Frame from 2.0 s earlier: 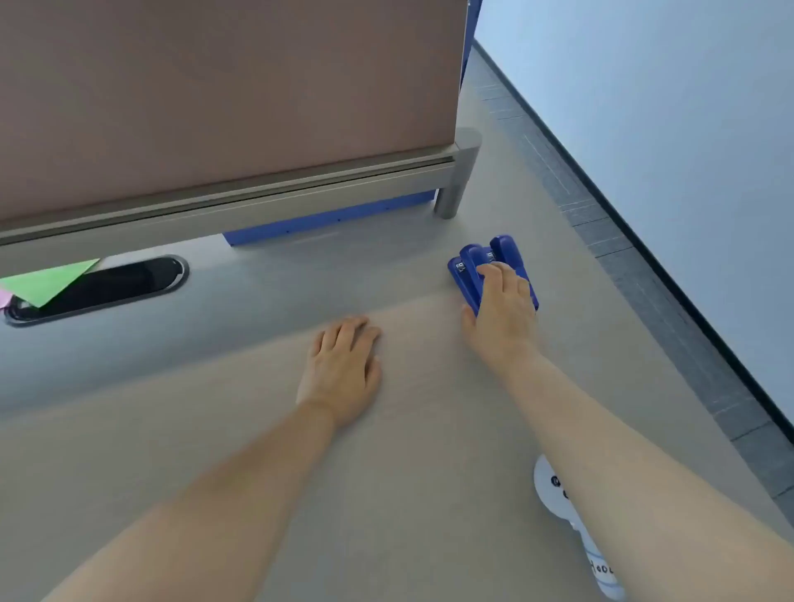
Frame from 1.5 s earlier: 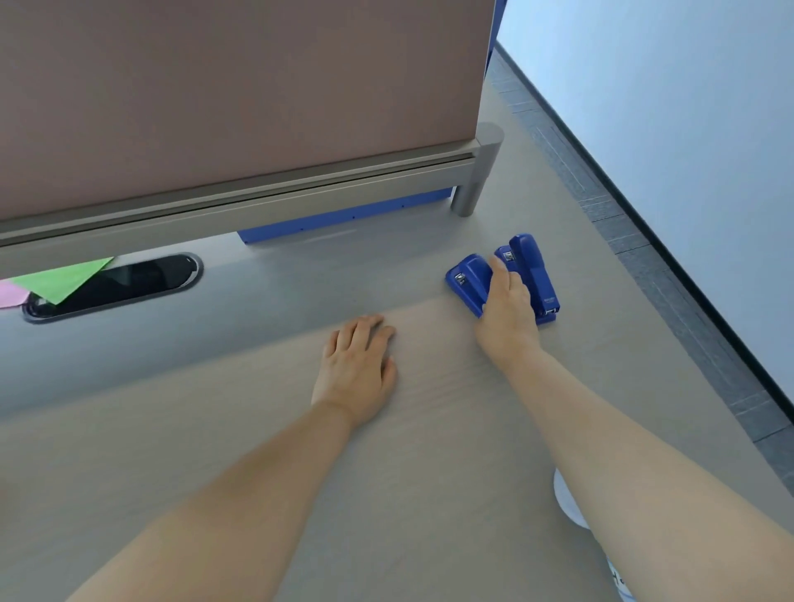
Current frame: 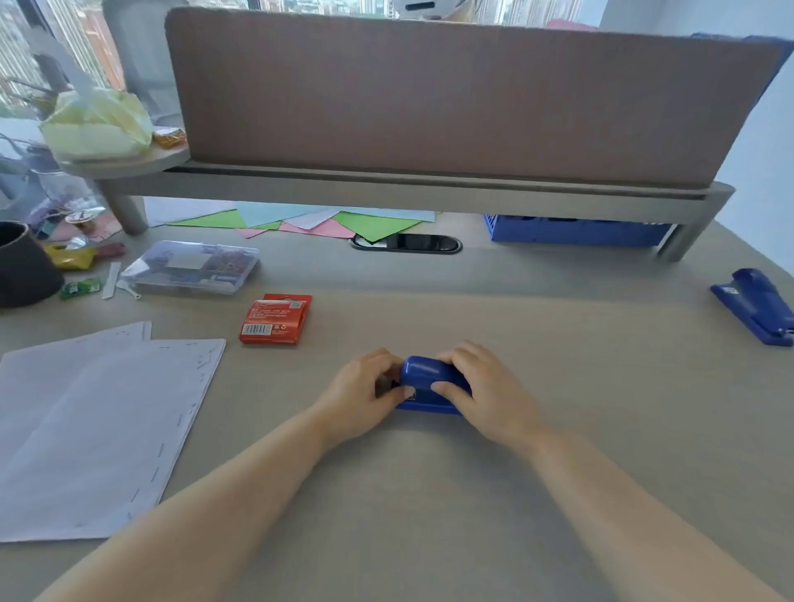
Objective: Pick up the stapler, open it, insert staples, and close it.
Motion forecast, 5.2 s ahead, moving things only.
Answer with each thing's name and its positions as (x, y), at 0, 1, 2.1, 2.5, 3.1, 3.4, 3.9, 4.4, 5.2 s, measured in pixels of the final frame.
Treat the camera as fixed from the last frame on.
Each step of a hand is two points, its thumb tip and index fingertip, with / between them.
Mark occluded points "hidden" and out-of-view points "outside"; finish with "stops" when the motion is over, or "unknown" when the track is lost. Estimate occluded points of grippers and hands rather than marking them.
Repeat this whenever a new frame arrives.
blue stapler: (431, 386) (417, 421) (443, 408) (433, 408) stops
red staple box: (275, 319) (275, 319) (275, 319) (275, 319) (322, 355) (344, 335) (360, 323) (360, 324) (358, 334)
left hand: (405, 386)/(408, 379) (390, 391)/(385, 381) (391, 388)/(387, 374) (327, 334)/(319, 289) (324, 381)/(326, 324) (356, 369)/(338, 296) (380, 363)/(350, 296) (381, 358)/(346, 292) (379, 369)/(360, 292)
right hand: (431, 377)/(431, 367) (427, 346)/(426, 334) (521, 404)/(522, 380) (406, 347)/(404, 348) (393, 340)/(391, 345) (389, 339)/(388, 337) (371, 325)/(379, 323) (388, 317)/(375, 287) (384, 333)/(379, 316)

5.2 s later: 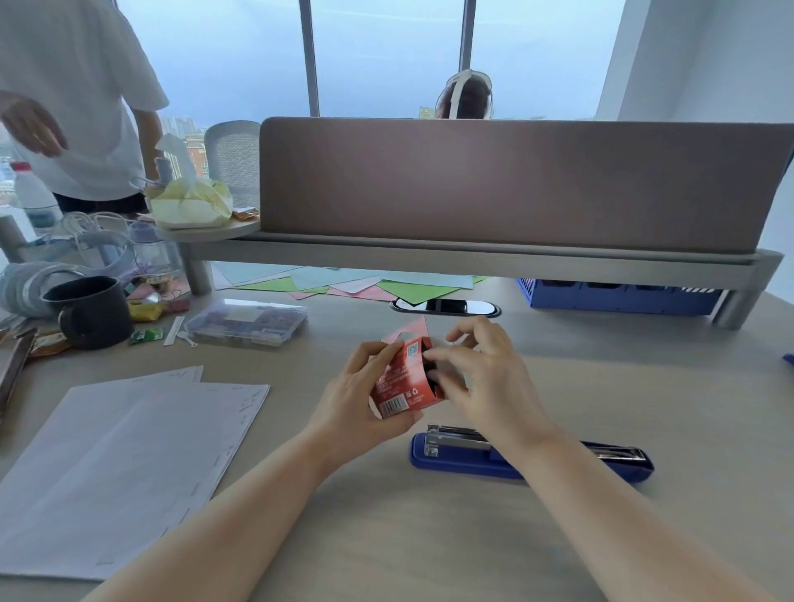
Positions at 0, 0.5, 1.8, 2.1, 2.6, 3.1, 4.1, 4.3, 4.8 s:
red staple box: (404, 374) (404, 386) (402, 382) (386, 380) (388, 392) (369, 384) stops
strip of staples: hidden hidden (445, 357) (453, 359) (466, 396) (457, 430) (453, 435) (447, 435) hidden
left hand: (426, 411)/(407, 333) (417, 421)/(416, 356) (417, 421)/(409, 351) (401, 413)/(381, 347) (410, 407)/(402, 366) (439, 447)/(435, 435) (437, 451)/(434, 436) (437, 450)/(432, 436) (438, 440)/(427, 437)
right hand: (431, 374)/(426, 355) (432, 371)/(435, 365) (444, 348)/(444, 355) (458, 339)/(454, 348) (463, 405)/(463, 394) (459, 429)/(455, 425) (483, 432)/(461, 410) (489, 442)/(452, 411) (508, 424)/(513, 433)

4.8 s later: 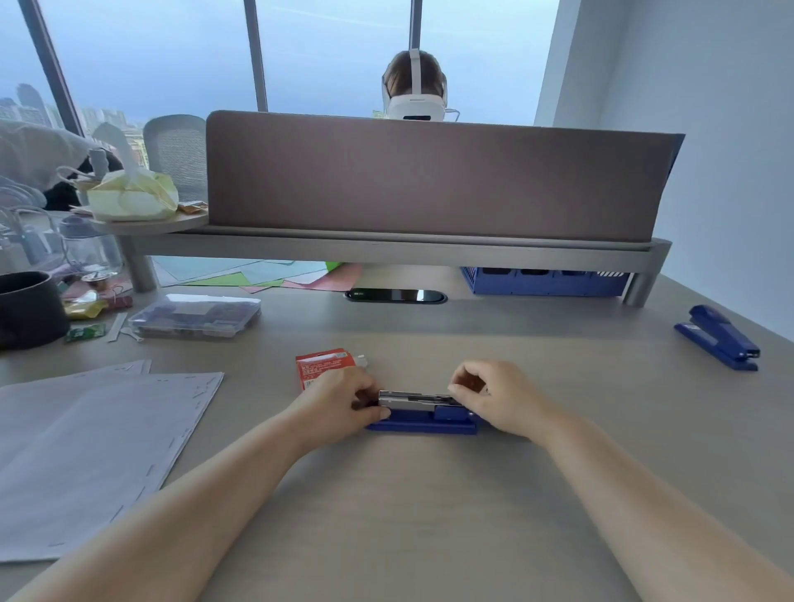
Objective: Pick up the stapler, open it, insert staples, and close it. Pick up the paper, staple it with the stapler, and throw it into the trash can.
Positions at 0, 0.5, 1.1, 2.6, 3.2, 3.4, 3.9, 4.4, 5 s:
blue stapler: (424, 415) (431, 407) (423, 401) (302, 426) (258, 415) (265, 410) (320, 417) (316, 433) (314, 430)
white paper sheet: (93, 462) (93, 462) (93, 462) (118, 462) (98, 473) (89, 431) (161, 396) (166, 422) (158, 437)
left hand: (389, 409)/(379, 407) (380, 395)/(371, 391) (381, 400)/(376, 398) (159, 432)/(120, 402) (85, 469)/(28, 455) (59, 407)/(46, 407) (141, 384)/(142, 383) (148, 407)/(159, 405) (154, 426)/(146, 421)
right hand: (450, 389)/(454, 397) (482, 427)/(508, 413) (445, 359)/(462, 333) (263, 452)/(278, 415) (214, 433)/(224, 407) (205, 411)/(229, 391) (262, 373)/(289, 397) (246, 402)/(287, 426) (236, 364)/(257, 401)

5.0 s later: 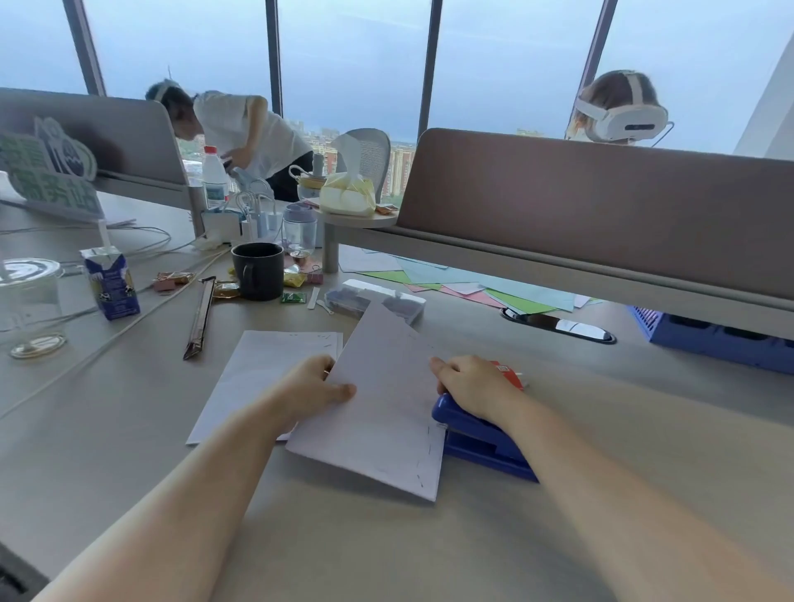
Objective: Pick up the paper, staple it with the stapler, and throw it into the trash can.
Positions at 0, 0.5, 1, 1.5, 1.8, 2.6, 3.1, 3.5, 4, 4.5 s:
blue stapler: (479, 437) (468, 439) (468, 440) (464, 441) (460, 438) (494, 443) stops
white paper sheet: (376, 401) (373, 404) (371, 404) (371, 408) (371, 404) (384, 330) (512, 361) (636, 389) (666, 405) (723, 334)
left hand: (353, 388)/(349, 383) (355, 387)/(346, 377) (357, 382)/(345, 372) (349, 377)/(343, 376) (354, 377)/(345, 379) (347, 337)/(343, 336) (492, 307)/(476, 308) (640, 330)/(645, 345) (667, 339)/(692, 351) (692, 366)/(706, 370)
right hand: (428, 355)/(435, 393) (429, 372)/(429, 392) (439, 373)/(440, 375) (439, 376)/(443, 367) (433, 369)/(434, 383) (449, 371)/(445, 332) (589, 362)/(575, 358) (680, 369)/(688, 387) (700, 381)/(720, 388) (753, 355)/(755, 375)

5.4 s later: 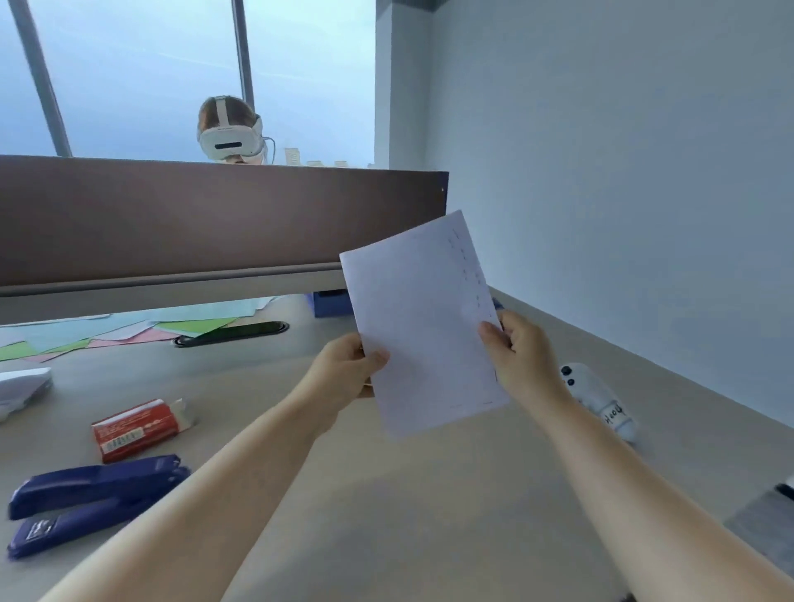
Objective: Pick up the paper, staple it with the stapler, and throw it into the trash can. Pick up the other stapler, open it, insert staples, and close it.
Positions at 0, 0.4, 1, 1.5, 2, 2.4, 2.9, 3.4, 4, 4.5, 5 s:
blue stapler: (501, 319) (501, 319) (501, 319) (501, 319) (501, 319) (501, 319) (501, 319) (501, 319) (489, 309) (475, 314) (431, 355)
white paper sheet: (424, 323) (664, 386) outside outside outside outside outside hidden hidden hidden hidden
left hand: (386, 351)/(399, 347) (592, 384)/(598, 375) outside outside outside outside (652, 407)/(649, 410) (426, 361)/(426, 362) (425, 346)/(415, 336) (423, 345)/(414, 336) (419, 355)/(416, 339)
right hand: (482, 325)/(500, 350) (713, 414)/(715, 394) outside outside outside outside (728, 429)/(718, 427) (508, 361)/(502, 362) (489, 318)/(491, 303) (480, 321)/(487, 303) (438, 355)/(423, 330)

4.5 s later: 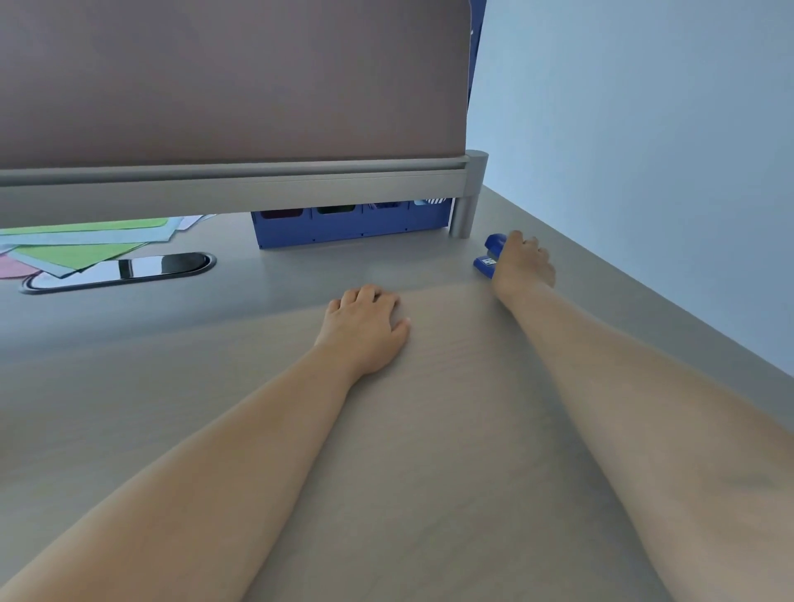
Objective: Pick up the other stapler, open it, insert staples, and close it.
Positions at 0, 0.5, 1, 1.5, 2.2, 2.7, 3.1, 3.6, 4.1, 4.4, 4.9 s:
blue stapler: (494, 256) (416, 337) outside outside outside outside outside outside stops
left hand: (407, 313)/(397, 292) (390, 350)/(390, 317) outside outside outside outside outside outside outside outside outside
right hand: (501, 272)/(516, 242) (423, 352)/(402, 304) outside outside outside outside outside outside outside outside outside

